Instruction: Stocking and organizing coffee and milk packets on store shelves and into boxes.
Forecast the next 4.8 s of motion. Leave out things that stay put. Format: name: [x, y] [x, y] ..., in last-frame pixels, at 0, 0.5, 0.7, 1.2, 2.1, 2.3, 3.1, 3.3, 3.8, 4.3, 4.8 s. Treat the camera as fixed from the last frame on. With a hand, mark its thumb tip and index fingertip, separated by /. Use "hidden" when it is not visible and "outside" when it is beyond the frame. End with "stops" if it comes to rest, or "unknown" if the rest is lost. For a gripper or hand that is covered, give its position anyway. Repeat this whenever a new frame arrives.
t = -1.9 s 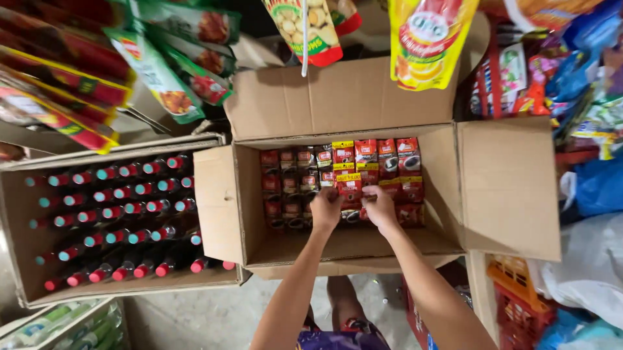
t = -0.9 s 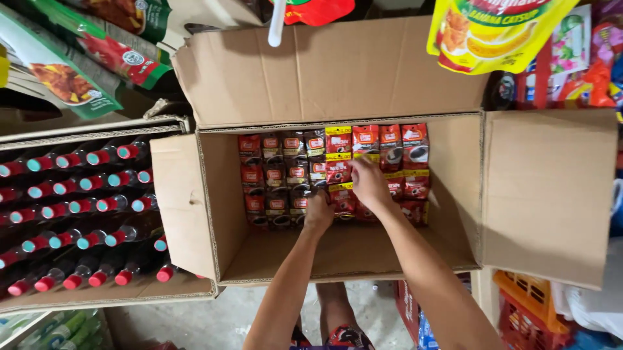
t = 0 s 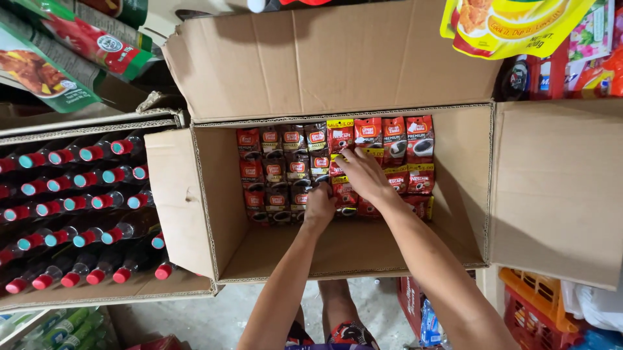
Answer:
left hand: [336, 200]/[329, 192] [337, 203]/[325, 181] [342, 194]/[325, 174] [328, 203]/[339, 177] [300, 175]/[308, 177] [243, 176]/[263, 170] unknown
right hand: [350, 175]/[338, 158] [377, 171]/[375, 163] [381, 189]/[378, 185] [378, 192]/[386, 184] [323, 184]/[325, 176] [272, 196]/[273, 180] outside unknown

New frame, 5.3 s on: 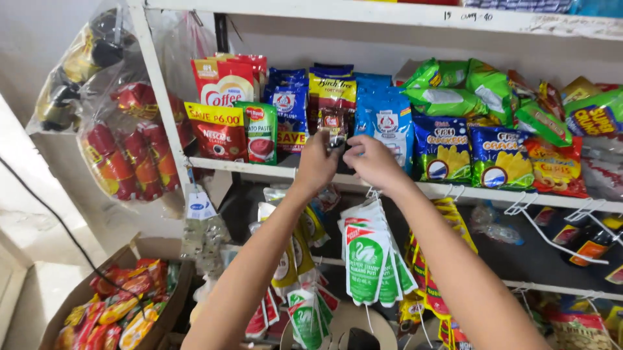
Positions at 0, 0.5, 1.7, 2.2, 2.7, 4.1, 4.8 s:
brown Great Taste coffee packet: [333, 127] [335, 131] [325, 130] [312, 152] [285, 160] [296, 168] [327, 170]
brown Great Taste coffee packet: hidden hidden hidden hidden [333, 135] [347, 130] [387, 153]
left hand: [339, 147]/[328, 133] [334, 149]/[326, 134] [314, 118]/[308, 128] [293, 133]/[294, 142] [268, 142]/[266, 149] [286, 149]/[290, 150] [312, 149]/[324, 149]
right hand: [346, 158]/[348, 143] [345, 149]/[347, 138] [333, 124]/[343, 137] [330, 130]/[326, 143] [347, 145]/[343, 139] [359, 131]/[340, 116] [410, 142]/[383, 151]

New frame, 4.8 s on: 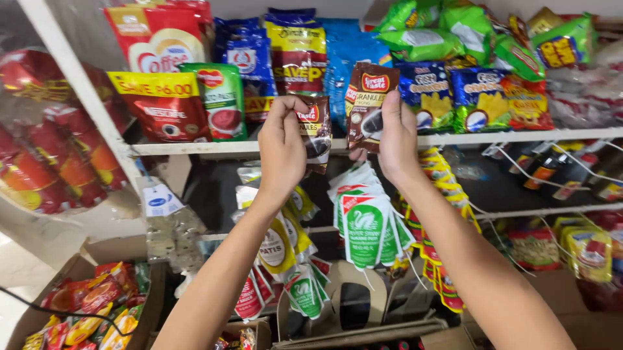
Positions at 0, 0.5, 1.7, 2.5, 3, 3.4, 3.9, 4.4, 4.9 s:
brown Great Taste coffee packet: [310, 133] [420, 157] outside hidden hidden hidden hidden hidden hidden
brown Great Taste coffee packet: [371, 107] [481, 159] outside outside outside outside outside outside outside
left hand: [289, 112]/[303, 111] [419, 146]/[429, 137] outside outside outside outside outside outside outside
right hand: [397, 92]/[365, 106] [532, 144]/[480, 152] outside outside outside outside outside outside outside

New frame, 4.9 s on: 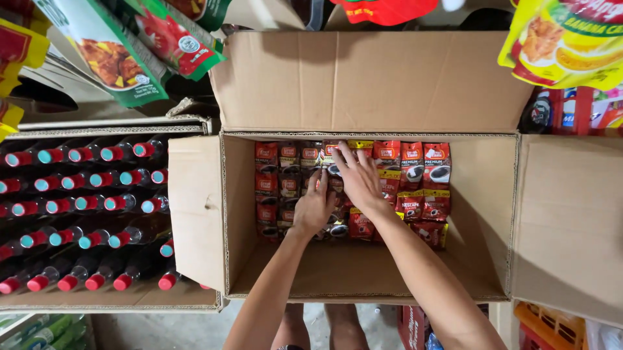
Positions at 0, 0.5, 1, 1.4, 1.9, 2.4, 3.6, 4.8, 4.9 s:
left hand: [335, 194]/[322, 170] [335, 192]/[322, 163] [320, 175]/[312, 161] [322, 172]/[314, 166] [324, 189]/[318, 164] [325, 191]/[321, 168] [324, 190]/[319, 164] [325, 197]/[312, 173] [328, 196]/[313, 175]
right hand: [356, 176]/[334, 149] [352, 173]/[333, 142] [346, 168]/[346, 148] [340, 185]/[344, 175] [342, 193]/[348, 173] [344, 178]/[344, 166] [339, 180]/[349, 161] [351, 190]/[359, 183] [351, 192]/[357, 185]

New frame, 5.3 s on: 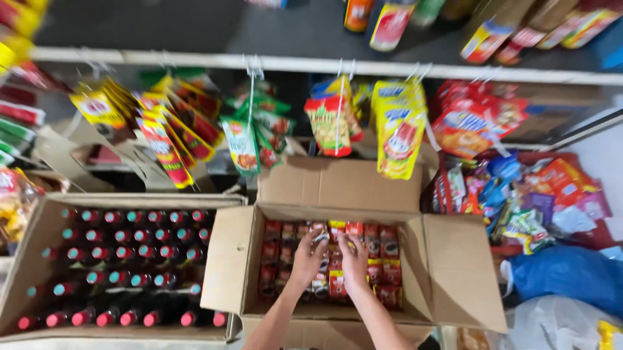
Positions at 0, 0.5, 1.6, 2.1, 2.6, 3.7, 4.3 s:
left hand: [326, 242]/[322, 229] [284, 197]/[288, 171] unknown
right hand: [341, 237]/[340, 235] [330, 187]/[311, 185] unknown

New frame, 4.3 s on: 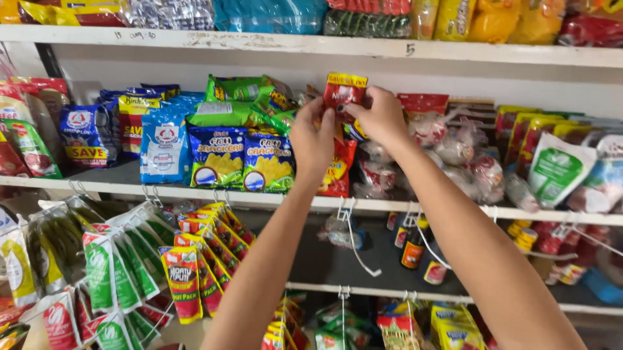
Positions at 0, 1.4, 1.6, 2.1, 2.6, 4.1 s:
red Nescafe coffee packet with yellow top: [344, 96] outside outside outside outside outside
left hand: [330, 112]/[321, 101] [531, 344]/[511, 333] outside outside outside outside
right hand: [347, 107]/[358, 100] outside outside outside outside outside

